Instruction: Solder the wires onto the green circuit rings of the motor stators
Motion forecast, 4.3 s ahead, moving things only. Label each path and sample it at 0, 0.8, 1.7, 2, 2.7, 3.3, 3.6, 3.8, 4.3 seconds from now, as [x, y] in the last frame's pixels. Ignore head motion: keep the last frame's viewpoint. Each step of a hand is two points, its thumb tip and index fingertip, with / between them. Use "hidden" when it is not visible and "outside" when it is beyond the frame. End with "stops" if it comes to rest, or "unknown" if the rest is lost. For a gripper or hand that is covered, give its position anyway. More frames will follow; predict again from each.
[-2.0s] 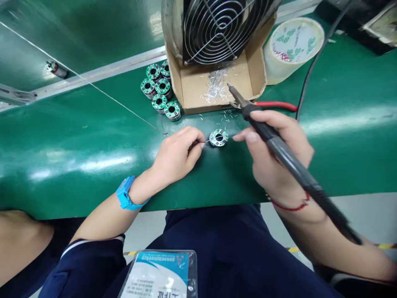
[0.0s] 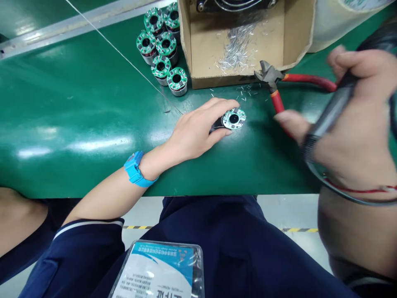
black soldering iron: [344, 89] [316, 116] [344, 89] [346, 86] [393, 131] [372, 136] [339, 129] [271, 121] [351, 137]
red-handled cutting pliers: [285, 87] [268, 133] [291, 83] stops
thin silver solder wire: [124, 58] [111, 60] outside outside [5, 43] [52, 12] [47, 12] outside [97, 5]
motor stator with green circuit ring: [232, 119] [229, 124] outside outside stops
motor stator with green circuit ring: hidden hidden outside outside [187, 124] [255, 147] [253, 141] [236, 121] [231, 114]
left hand: [223, 132]/[239, 111] [228, 134]/[228, 116] outside outside [194, 137]/[192, 114] [268, 176]/[259, 137] [260, 163]/[255, 132] [224, 132]/[232, 112] [203, 111]/[222, 113]
right hand: [272, 123]/[325, 58] [274, 147]/[280, 121] [305, 80]/[341, 22] [305, 80]/[354, 9] [295, 116]/[333, 50] [262, 129]/[272, 78] [260, 131]/[280, 77] [232, 129]/[244, 87] [282, 129]/[296, 93]

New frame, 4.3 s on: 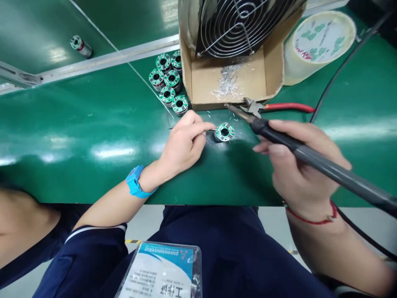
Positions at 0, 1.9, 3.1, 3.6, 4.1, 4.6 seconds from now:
black soldering iron: [310, 157] [311, 118] [287, 131] [279, 136] [301, 91] [332, 104]
red-handled cutting pliers: [270, 112] [270, 112] [254, 149] [254, 147] [259, 110] [271, 103]
thin silver solder wire: [127, 62] [144, 92] [131, 89] [103, 67] [33, 23] [38, 34]
motor stator with green circuit ring: [224, 133] [223, 135] [223, 149] [233, 158] [113, 24] [89, 28]
left hand: [201, 130]/[217, 132] [219, 143]/[230, 126] [229, 150]/[225, 136] [227, 146]/[220, 129] [137, 41]/[131, 33] [137, 72]/[131, 45]
right hand: [263, 148]/[269, 122] [251, 150]/[286, 98] [262, 159]/[256, 145] [263, 146]/[260, 133] [254, 113]/[270, 94] [307, 91]/[315, 66]

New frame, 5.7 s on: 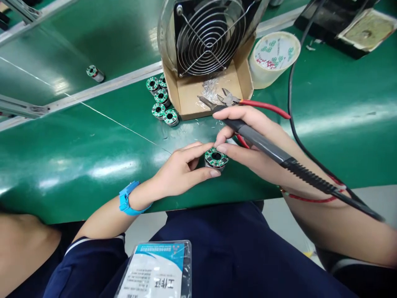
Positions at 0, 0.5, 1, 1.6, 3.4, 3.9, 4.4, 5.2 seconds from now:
black soldering iron: [264, 145] [255, 151] [249, 149] [231, 152] [274, 167] [289, 141] [303, 115] [266, 124]
red-handled cutting pliers: [244, 108] [244, 108] [244, 108] [244, 108] [244, 108] [244, 108] [244, 108] [234, 149]
thin silver solder wire: [99, 113] [105, 116] [99, 113] [99, 80] [141, 106] [145, 111] [135, 105] [126, 109]
motor stator with green circuit ring: [216, 158] [214, 161] [213, 159] [198, 144] [200, 143] [202, 142] [203, 142] [201, 145]
left hand: [224, 174]/[224, 150] [223, 177]/[222, 155] [221, 173]/[219, 150] [197, 146]/[198, 138] [198, 146]/[209, 128] [210, 147]/[214, 133] [207, 148]/[213, 133] [209, 150]/[208, 135]
right hand: [216, 147]/[212, 119] [216, 148]/[210, 127] [215, 149]/[212, 128] [201, 150]/[204, 127] [242, 162]/[246, 151] unknown

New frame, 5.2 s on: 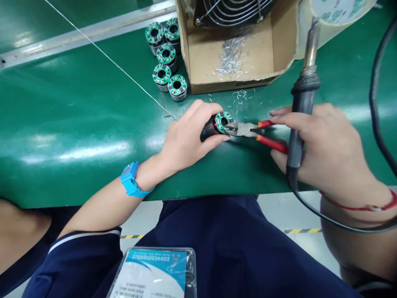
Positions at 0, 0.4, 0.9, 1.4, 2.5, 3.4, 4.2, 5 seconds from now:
black soldering iron: [302, 103] [318, 81] [322, 76] [325, 88] [326, 132] [242, 120] [270, 124] [319, 131]
red-handled cutting pliers: [259, 132] [275, 93] [281, 88] stops
thin silver solder wire: [112, 61] [53, 8] [19, 2] [2, 6] [26, 23] outside hidden outside
motor stator with green circuit ring: [221, 123] [208, 79] outside outside stops
motor stator with green circuit ring: hidden outside outside outside [247, 150] [231, 113] stops
motor stator with green circuit ring: hidden hidden outside outside outside outside [129, 56] [138, 72]
left hand: [221, 133]/[222, 115] [212, 108]/[198, 83] outside [97, 3]/outside [248, 172]/[240, 139] [138, 28]/[133, 10] [72, 11]/[111, 32] [205, 118]/[212, 118]
right hand: [268, 143]/[267, 119] [268, 110]/[285, 86] [290, 87]/[289, 71] [299, 82]/[310, 48] [240, 133]/[238, 84] [230, 124]/[223, 96] [229, 130]/[243, 87] [275, 117]/[294, 75]

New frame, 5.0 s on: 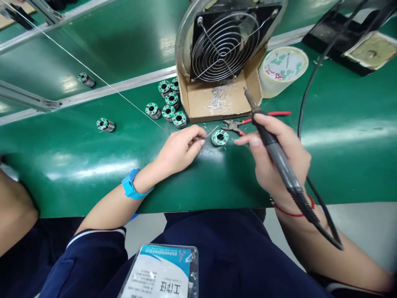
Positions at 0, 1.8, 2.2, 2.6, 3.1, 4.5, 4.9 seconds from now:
black soldering iron: [276, 153] [307, 117] [281, 118] [292, 133] [276, 142] hidden [301, 141]
red-handled cutting pliers: [246, 127] [246, 127] [246, 129] [258, 149] [247, 151] [252, 125] [252, 125]
thin silver solder wire: [102, 81] [139, 100] [139, 104] [136, 106] [134, 103] [59, 123] [85, 98]
motor stator with green circuit ring: [220, 138] [219, 138] [220, 142] [216, 146] [214, 145] [113, 70] [113, 70]
motor stator with green circuit ring: [105, 125] [105, 125] [105, 125] [105, 125] [105, 125] [109, 129] [156, 144]
left hand: [201, 142]/[206, 142] [216, 147]/[224, 127] [221, 150]/[221, 135] [223, 154]/[217, 140] [221, 153]/[219, 137] [119, 134]/[114, 125] [155, 153]/[158, 137]
right hand: [248, 143]/[254, 118] [286, 117]/[283, 94] [243, 149]/[260, 117] [254, 162]/[267, 131] [252, 161]/[255, 146] unknown

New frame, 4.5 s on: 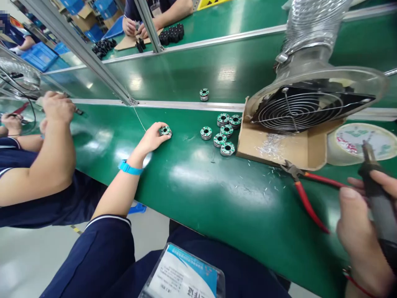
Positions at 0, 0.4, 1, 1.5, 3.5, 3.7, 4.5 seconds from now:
black soldering iron: hidden [374, 226] [325, 228] [274, 191] hidden hidden [338, 207]
red-handled cutting pliers: [305, 184] [305, 184] [305, 184] [305, 184] [305, 184] [305, 184] [300, 214]
thin silver solder wire: [138, 116] [166, 107] [188, 116] [185, 116] [201, 132] [202, 129] [199, 129]
motor stator with green circuit ring: [165, 131] [198, 159] [263, 196] [267, 187] [259, 185] [257, 185] [259, 191]
left hand: [169, 137]/[169, 129] [193, 165]/[201, 152] [257, 208]/[259, 190] [239, 185]/[246, 172] [249, 189]/[264, 173] [248, 190]/[262, 180] [257, 198]/[257, 184]

